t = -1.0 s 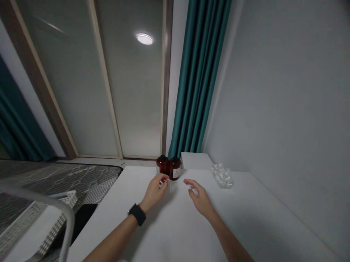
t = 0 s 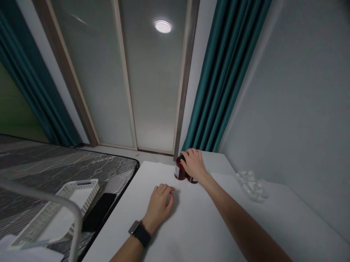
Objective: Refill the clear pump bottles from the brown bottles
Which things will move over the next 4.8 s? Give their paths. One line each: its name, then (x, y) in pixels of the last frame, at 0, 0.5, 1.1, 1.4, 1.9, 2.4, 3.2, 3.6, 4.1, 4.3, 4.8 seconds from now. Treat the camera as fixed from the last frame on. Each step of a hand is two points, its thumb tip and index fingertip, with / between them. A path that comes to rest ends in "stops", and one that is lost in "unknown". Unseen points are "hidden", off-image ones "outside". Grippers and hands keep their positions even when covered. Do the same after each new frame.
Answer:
brown bottle with white label: (180, 169) (176, 169) (174, 170) (175, 170) (175, 170) (175, 170) (172, 170) (161, 168) (150, 164) (147, 163) (146, 161)
brown bottle with white label: (192, 178) (192, 178) (192, 178) (193, 173) (193, 173) (189, 173) (187, 173) (176, 171) (164, 165) (160, 163) (159, 161)
small black bottle cap: hidden hidden hidden hidden (196, 162) (191, 161) (189, 162) (177, 160) (164, 155) (161, 153) (158, 151)
left hand: (171, 195)/(175, 194) (170, 193)/(174, 191) (169, 192)/(173, 190) (174, 195)/(177, 193) (175, 197)/(178, 195) (174, 197)/(178, 194) (165, 177)/(167, 164) (156, 175)/(159, 164) (147, 177)/(146, 162) (145, 175)/(143, 163) (144, 172)/(143, 165)
right hand: (182, 159)/(180, 155) (179, 159)/(176, 156) (180, 161)/(175, 156) (196, 161)/(188, 156) (196, 163)/(192, 160) (193, 163)/(190, 157) (192, 181)/(192, 168) (179, 179)/(181, 166) (168, 174)/(169, 161) (165, 173)/(166, 159) (162, 173)/(163, 159)

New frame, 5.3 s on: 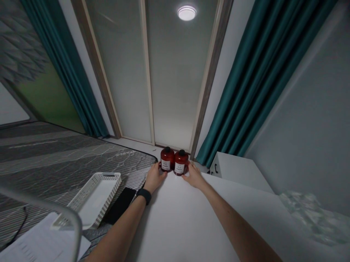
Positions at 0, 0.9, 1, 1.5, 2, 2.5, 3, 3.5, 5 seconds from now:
left hand: (165, 172)/(163, 163) (164, 171)/(159, 161) (164, 170)/(158, 160) (170, 174)/(171, 174) (205, 209)/(208, 210) (213, 228)/(214, 232) (211, 236)/(213, 240) (211, 242)/(216, 246) (212, 243)/(217, 246)
right hand: (183, 175)/(183, 160) (183, 176)/(185, 159) (184, 175)/(187, 158) (196, 179)/(198, 163) (228, 209)/(224, 192) (243, 233)/(235, 215) (242, 247)/(232, 232) (237, 252)/(229, 231) (238, 255)/(227, 236)

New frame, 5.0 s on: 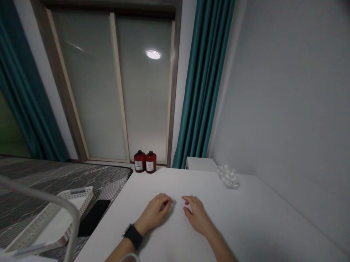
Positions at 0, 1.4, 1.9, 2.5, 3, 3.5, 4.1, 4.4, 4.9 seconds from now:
brown bottle with white label: (151, 162) (150, 164) (157, 170) (175, 192) (183, 194) (182, 198) stops
small black bottle cap: (151, 153) (150, 154) (158, 159) (181, 182) (191, 188) stops
left hand: (169, 204)/(173, 205) (145, 187)/(149, 187) (149, 185)/(146, 176) (179, 204)/(175, 180) (181, 205)/(184, 184) (179, 209)/(182, 186) stops
right hand: (187, 209)/(181, 200) (149, 154)/(149, 152) (154, 161)/(156, 161) (177, 181)/(179, 182) (190, 189)/(188, 188) (190, 197)/(187, 185) (193, 198)/(192, 185) (192, 193)/(192, 184) (191, 193)/(192, 183)

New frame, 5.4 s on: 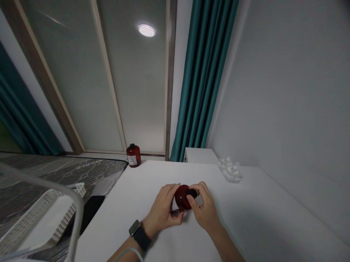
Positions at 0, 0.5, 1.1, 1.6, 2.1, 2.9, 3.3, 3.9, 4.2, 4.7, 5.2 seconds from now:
brown bottle with white label: (182, 198) (183, 198) (174, 188) (167, 182) stops
small black bottle cap: (193, 194) (193, 196) (194, 189) (196, 187) (199, 187) (202, 187) (202, 187) (202, 187) (202, 187) (202, 187) hidden
clear square pump bottle: (233, 175) (233, 175) (233, 175) (233, 175) (233, 175) (233, 175) (235, 175) (232, 174) (231, 175) (213, 179) (191, 195)
white pump head with tube: hidden hidden hidden hidden hidden hidden hidden hidden hidden (215, 169) (192, 179)
left hand: (178, 210)/(181, 185) (179, 211)/(183, 186) (175, 198)/(172, 178) (169, 186)/(163, 171) (167, 189)/(164, 174) (191, 205)/(198, 206) (193, 207)/(200, 208) (192, 205)/(199, 206) (192, 204)/(198, 206) (187, 198)/(191, 186) (192, 204)/(190, 182)
right hand: (190, 193)/(189, 189) (197, 197)/(192, 202) (194, 191)/(191, 188) (197, 187)/(198, 190) (200, 188)/(200, 190) (220, 179)/(220, 177) (230, 174)/(238, 171) (228, 175)/(236, 172) (228, 176)/(235, 173) (211, 181)/(219, 176) (193, 198)/(197, 189)

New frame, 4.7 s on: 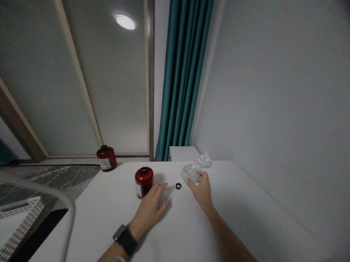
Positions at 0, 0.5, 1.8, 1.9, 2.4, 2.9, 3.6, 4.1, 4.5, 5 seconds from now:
clear square pump bottle: (191, 176) (169, 195) (169, 203) stops
white pump head with tube: (193, 167) (169, 178) (168, 194) (168, 193) (167, 193) (167, 193) (172, 196) stops
left hand: (164, 199)/(168, 186) (169, 204)/(167, 182) (169, 200)/(170, 194) (168, 198)/(168, 195) (168, 198)/(170, 195) (168, 199)/(164, 198) (168, 212)/(167, 196) stops
right hand: (190, 178)/(196, 173) (170, 198)/(175, 188) (185, 185)/(180, 177) (187, 188)/(179, 179) (170, 215)/(166, 191) (169, 219)/(167, 194) (172, 200)/(173, 179) (168, 202)/(171, 179) (169, 202)/(170, 179) (170, 201)/(172, 178)

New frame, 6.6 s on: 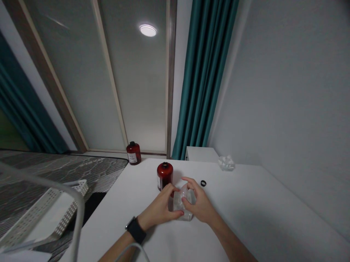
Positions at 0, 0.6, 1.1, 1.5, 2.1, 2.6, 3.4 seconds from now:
white pump head with tube: (185, 191) (183, 191) (192, 185) (197, 182) (200, 182) (199, 181) (201, 184)
right hand: (184, 199)/(181, 179) (184, 201)/(177, 184) (188, 189)/(188, 174) (193, 183)/(196, 170) (194, 182)/(198, 171) (196, 180)/(198, 170) (196, 187)/(200, 171)

